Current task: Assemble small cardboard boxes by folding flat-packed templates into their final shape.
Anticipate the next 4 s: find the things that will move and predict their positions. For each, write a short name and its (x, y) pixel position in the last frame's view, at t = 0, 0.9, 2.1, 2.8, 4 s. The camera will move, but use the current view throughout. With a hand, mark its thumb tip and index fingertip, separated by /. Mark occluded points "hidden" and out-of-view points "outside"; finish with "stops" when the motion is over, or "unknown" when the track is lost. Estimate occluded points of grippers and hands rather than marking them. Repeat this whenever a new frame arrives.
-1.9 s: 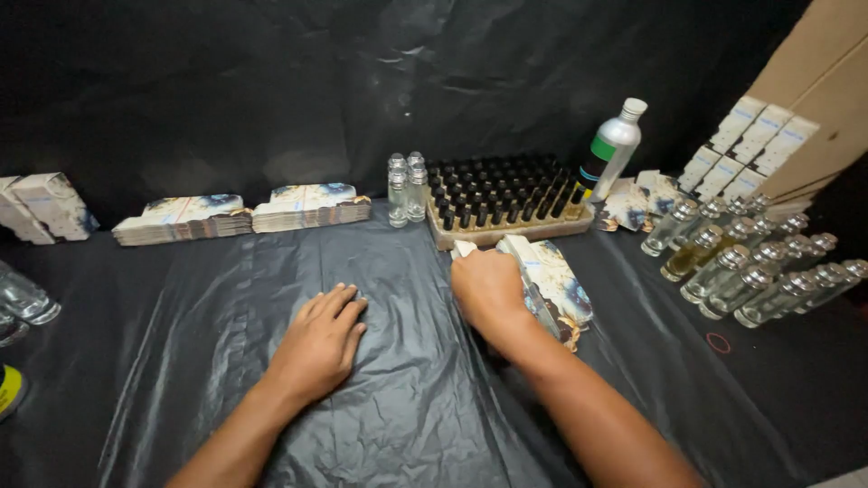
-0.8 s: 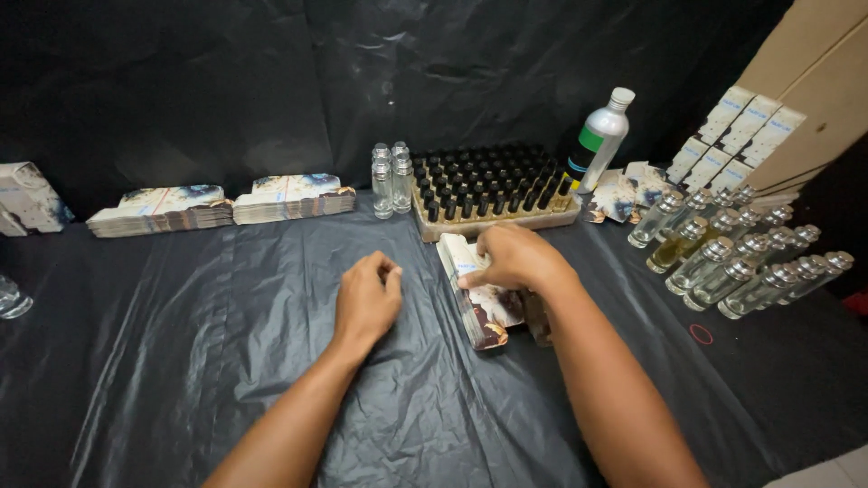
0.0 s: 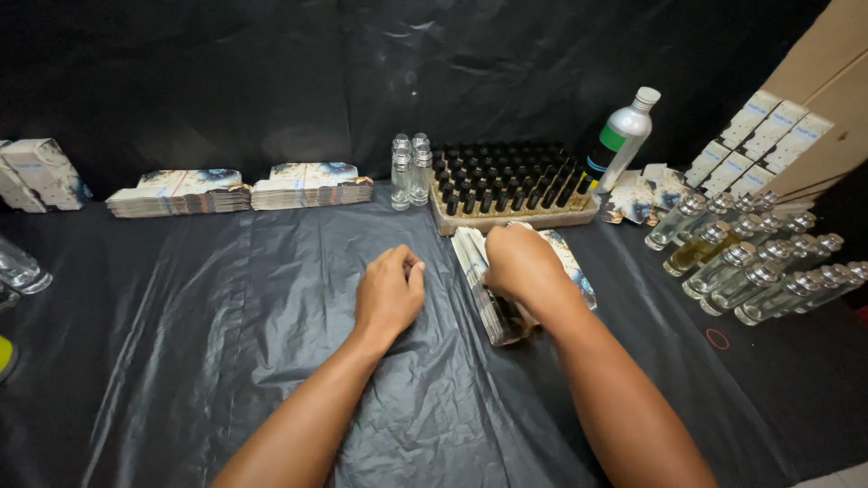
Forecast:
small printed cardboard box (purple pattern): (499, 296) (423, 231) (386, 272) (406, 285) (392, 239)
left hand: (419, 268)/(416, 270) (412, 226)/(416, 221) (345, 211)/(405, 231) (389, 237)/(429, 246) (390, 230)/(374, 221)
right hand: (487, 277)/(503, 266) (441, 222)/(454, 194) (395, 257)/(408, 194) (431, 221)/(421, 227) (405, 244)/(413, 232)

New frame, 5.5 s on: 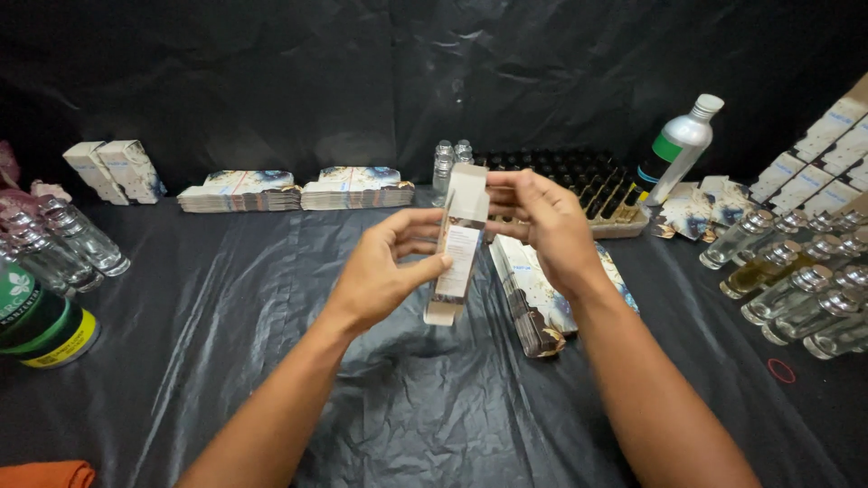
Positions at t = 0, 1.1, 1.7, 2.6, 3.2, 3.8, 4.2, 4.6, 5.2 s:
small printed cardboard box (purple pattern): (458, 247) (462, 271) (462, 273) (437, 235) (439, 253) (453, 278) (465, 285) (462, 288) (461, 295)
left hand: (451, 262)/(443, 212) (454, 286)/(463, 238) (453, 286)/(462, 239) (435, 235)/(378, 189) (424, 291)/(431, 246) (452, 287)/(461, 256) (462, 304)/(467, 274) stops
right hand: (517, 170)/(486, 178) (495, 219)/(494, 203) (487, 220)/(487, 203) (458, 253)/(454, 221) (487, 206)/(475, 202) (475, 222)/(476, 204) (478, 217)/(481, 207) (481, 227)/(482, 211) (481, 231)/(482, 216)

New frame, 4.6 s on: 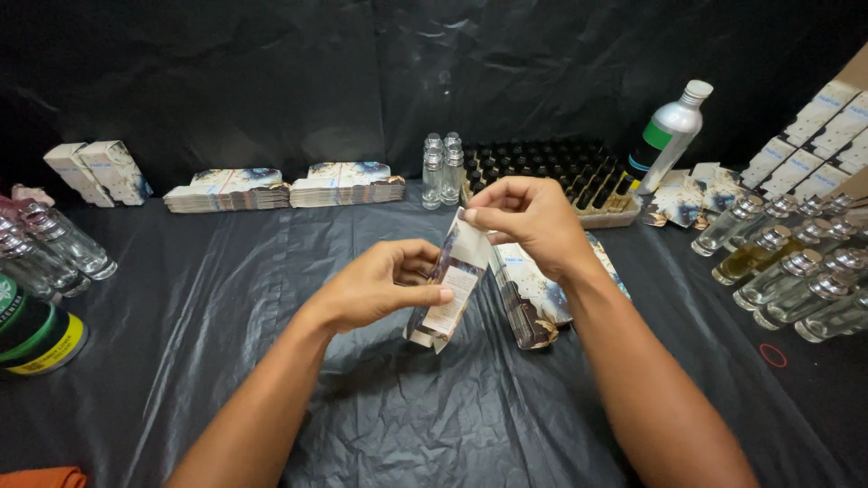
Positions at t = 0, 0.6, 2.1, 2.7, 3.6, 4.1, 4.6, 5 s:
small printed cardboard box (purple pattern): (452, 282) (451, 289) (442, 273) (442, 275) (449, 252) (426, 256) stops
small perfume bottle with black cap: (620, 198) (620, 198) (620, 198) (620, 198) (620, 198) (620, 198) (622, 183) (623, 173)
left hand: (455, 299)/(457, 270) (456, 303)/(462, 270) (445, 270)/(447, 224) (445, 267)/(445, 213) (425, 294)/(433, 227) (434, 298)/(420, 259) stops
right hand: (469, 219)/(470, 204) (469, 223)/(471, 209) (459, 221)/(453, 206) (457, 233)/(455, 221) (439, 266)/(444, 196) (518, 197)/(513, 182) (552, 180)/(548, 171) (612, 204)/(603, 189)

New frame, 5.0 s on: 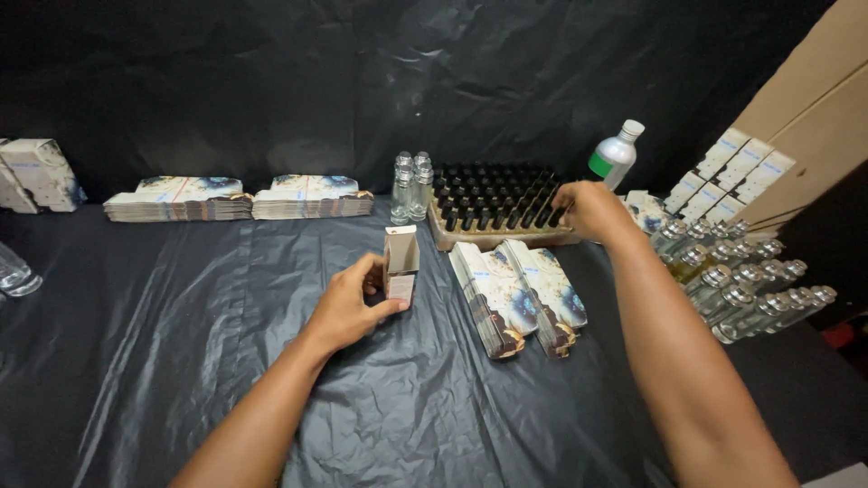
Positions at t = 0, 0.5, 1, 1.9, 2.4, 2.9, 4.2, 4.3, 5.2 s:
small perfume bottle with black cap: (580, 194) (578, 185) (409, 247) hidden hidden hidden hidden hidden hidden
left hand: (405, 308)/(392, 273) (406, 307)/(393, 266) (405, 306)/(386, 250) (407, 307)/(382, 252) (406, 303)/(393, 248) (409, 294)/(402, 254) (406, 286)/(390, 254) (406, 285)/(392, 255) (394, 286)/(376, 244)
right hand: (566, 222)/(557, 208) (586, 177)/(581, 165) (434, 235)/(430, 213) (405, 266)/(406, 263) (438, 227)/(409, 235) (419, 258)/(413, 252) (412, 260)/(413, 255) (412, 264)/(411, 258) (438, 227)/(442, 221)

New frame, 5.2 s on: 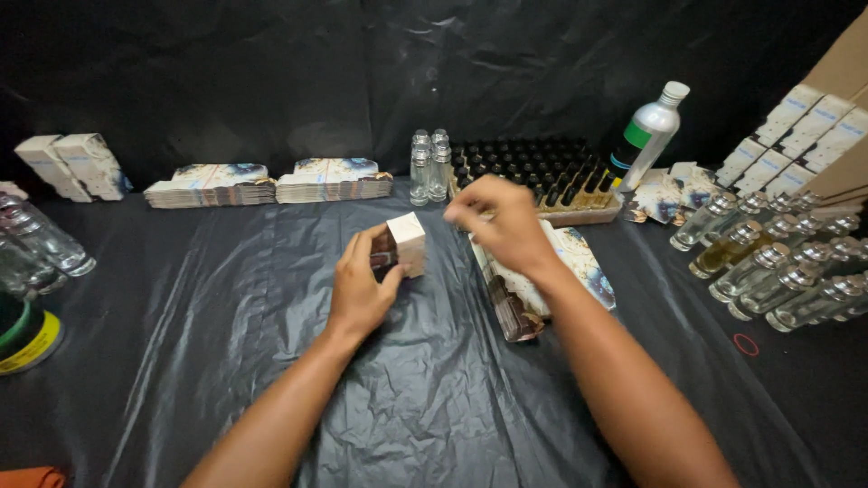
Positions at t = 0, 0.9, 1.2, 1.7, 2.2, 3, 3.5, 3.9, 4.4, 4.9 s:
small printed cardboard box (purple pattern): (401, 247) (380, 182) stops
small printed cardboard box (blue pattern): (580, 268) (580, 268) (580, 268) (580, 268) (580, 268) (580, 268) (581, 278) (585, 268) (510, 209) (440, 237)
left hand: (407, 268)/(387, 226) (375, 200)/(369, 164) (375, 201)/(364, 162) (380, 192)/(390, 153) (372, 190)/(378, 139) (407, 279)/(400, 274) (417, 298)/(413, 296) (419, 296)/(414, 296) (484, 240)/(474, 222) (419, 216)/(451, 208)
right hand: (447, 208)/(451, 201) (802, 69)/(796, 80) (797, 70)/(785, 76) (789, 69)/(772, 80) (799, 69)/(779, 79) (606, 205)/(609, 197) (586, 277)/(603, 270) (599, 263)/(612, 267) (522, 234)/(530, 227) (439, 258)/(439, 237)

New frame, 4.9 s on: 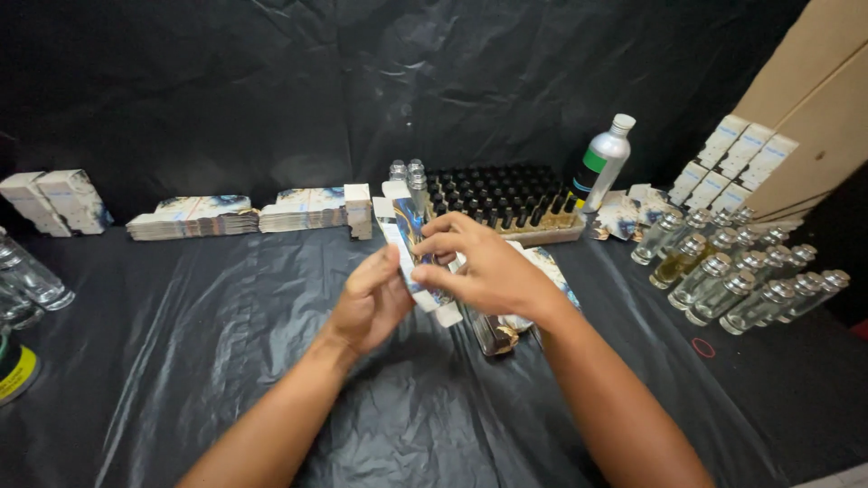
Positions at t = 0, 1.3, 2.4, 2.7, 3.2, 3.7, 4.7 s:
small printed cardboard box (blue pattern): (415, 253) (414, 250) (406, 223) (410, 229) (443, 252) (439, 268) (435, 280)
left hand: (396, 237)/(426, 229) (411, 248)/(399, 254) (414, 242)/(377, 201) (416, 246)/(393, 207) (438, 282)/(429, 231) (437, 289)/(433, 240) (431, 297)/(432, 253)
right hand: (416, 274)/(415, 255) (420, 240)/(442, 232) (420, 226)/(428, 214) (417, 233)/(430, 213) (480, 170)/(461, 193) (459, 213)/(456, 207) (460, 224)/(448, 212)

